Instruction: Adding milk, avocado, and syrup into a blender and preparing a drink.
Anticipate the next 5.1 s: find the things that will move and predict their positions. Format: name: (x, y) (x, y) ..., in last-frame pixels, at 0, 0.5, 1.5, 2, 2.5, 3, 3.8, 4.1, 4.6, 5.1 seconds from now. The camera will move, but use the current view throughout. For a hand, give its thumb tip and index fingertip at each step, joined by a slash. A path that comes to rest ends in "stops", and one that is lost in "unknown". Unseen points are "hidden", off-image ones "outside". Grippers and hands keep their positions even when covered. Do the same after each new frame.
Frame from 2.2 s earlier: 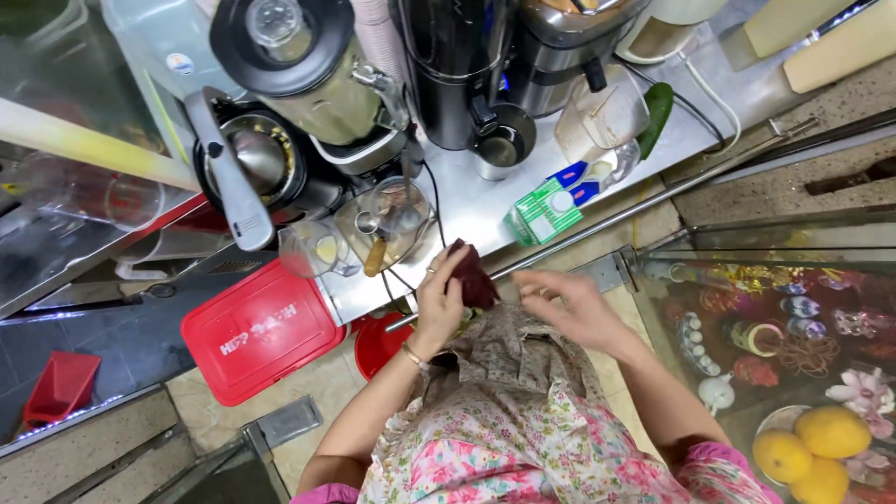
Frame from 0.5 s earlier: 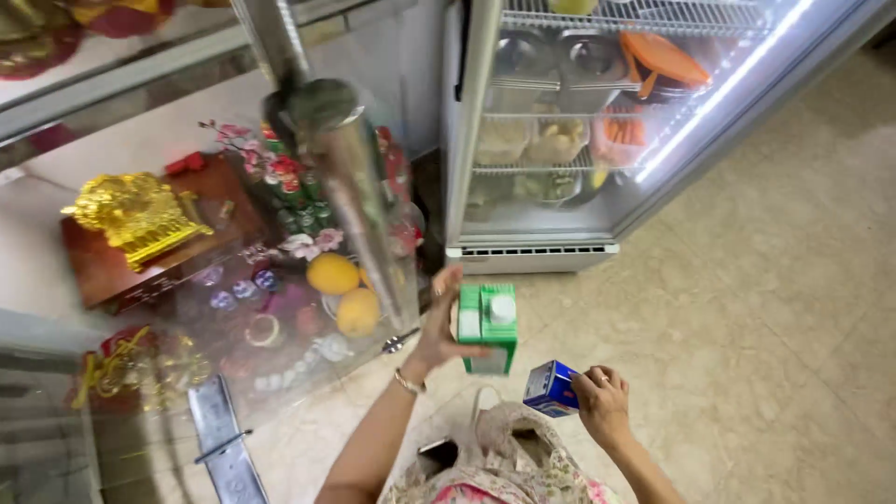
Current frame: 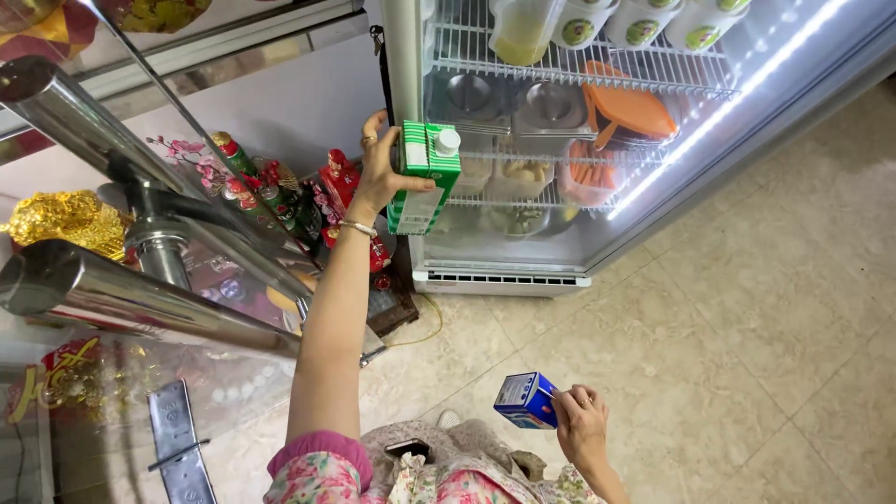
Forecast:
green milk carton: (424, 176) (427, 180) (359, 453) (378, 408) (438, 221) (449, 143) outside outside outside outside
blue creamer carton: (528, 400) (499, 431) (447, 465) (435, 191) (457, 55) outside hidden hidden hidden hidden
glass fridge door: (588, 140) (579, 150) (642, 250) stops
plastic jug of yellow liquid: (525, 28) (525, 28) (525, 28) (525, 28) (525, 28) (532, 29) (528, 24) (525, 12) (532, 5) (530, 15)
left hand: (434, 186)/(412, 133) (434, 176)/(417, 134) (389, 480)/(378, 403) (406, 447)/(392, 368) (465, 280)/(425, 224) (478, 211)/(435, 160) outside outside outside outside
right hand: (556, 404)/(557, 393) (520, 430)/(518, 419) (473, 450)/(470, 439) (470, 183)/(469, 183) unknown

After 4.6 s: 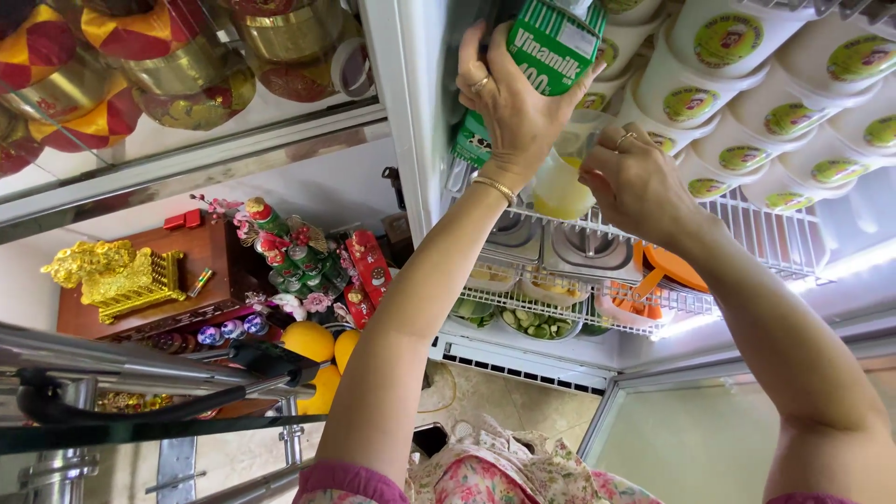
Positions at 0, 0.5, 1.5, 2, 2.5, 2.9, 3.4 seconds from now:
green milk carton: (554, 45) (534, 59) hidden hidden hidden hidden hidden
glass fridge door: (700, 445) (700, 445) hidden hidden hidden hidden (638, 478)
left hand: (593, 67)/(505, 25) (576, 86)/(484, 49) outside outside outside outside outside
right hand: (585, 179)/(587, 174) (593, 186)/(591, 180) outside outside outside outside outside

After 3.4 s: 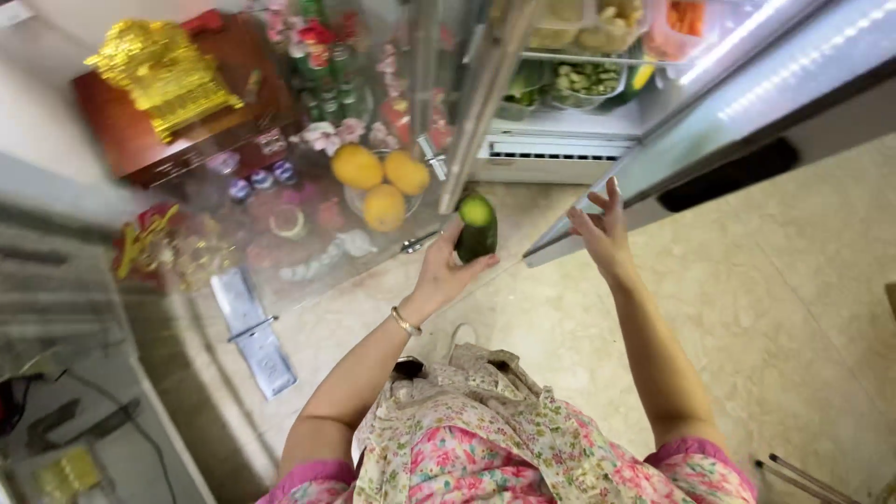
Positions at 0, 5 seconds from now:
left hand: (496, 268)/(479, 227) (446, 308)/(444, 313)

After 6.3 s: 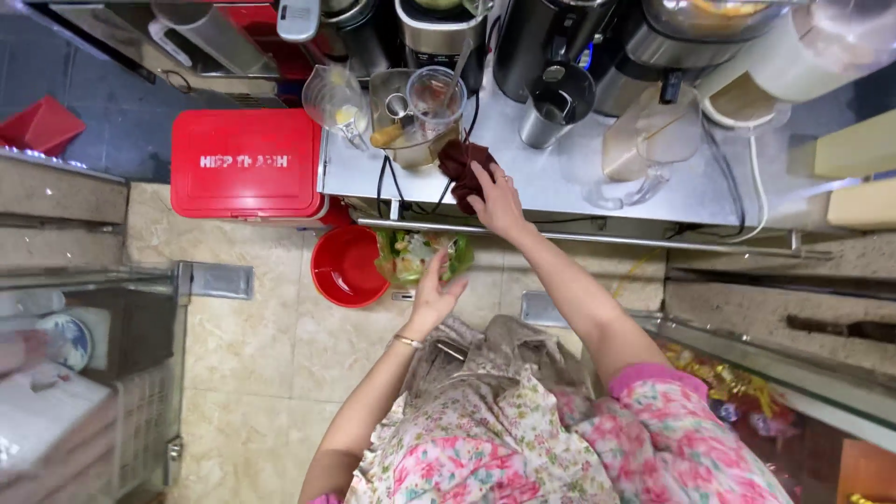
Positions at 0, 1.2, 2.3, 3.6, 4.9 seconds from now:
dark red cloth: (466, 169) (358, 186) (360, 179) (350, 191) (350, 191)
clear plastic cup: (435, 97) (431, 113) (550, 170) stops
metal spoon: (455, 77) (451, 91) (564, 170) stops
left hand: (462, 288)/(438, 254) (387, 195)/(350, 181) (385, 173)/(350, 143) (405, 158)/(386, 127) (519, 207)/(518, 184)
right hand: (474, 203)/(477, 175) (461, 99)/(472, 86) (572, 161)/(584, 162) (468, 281)/(462, 281) (578, 313)/(576, 300)

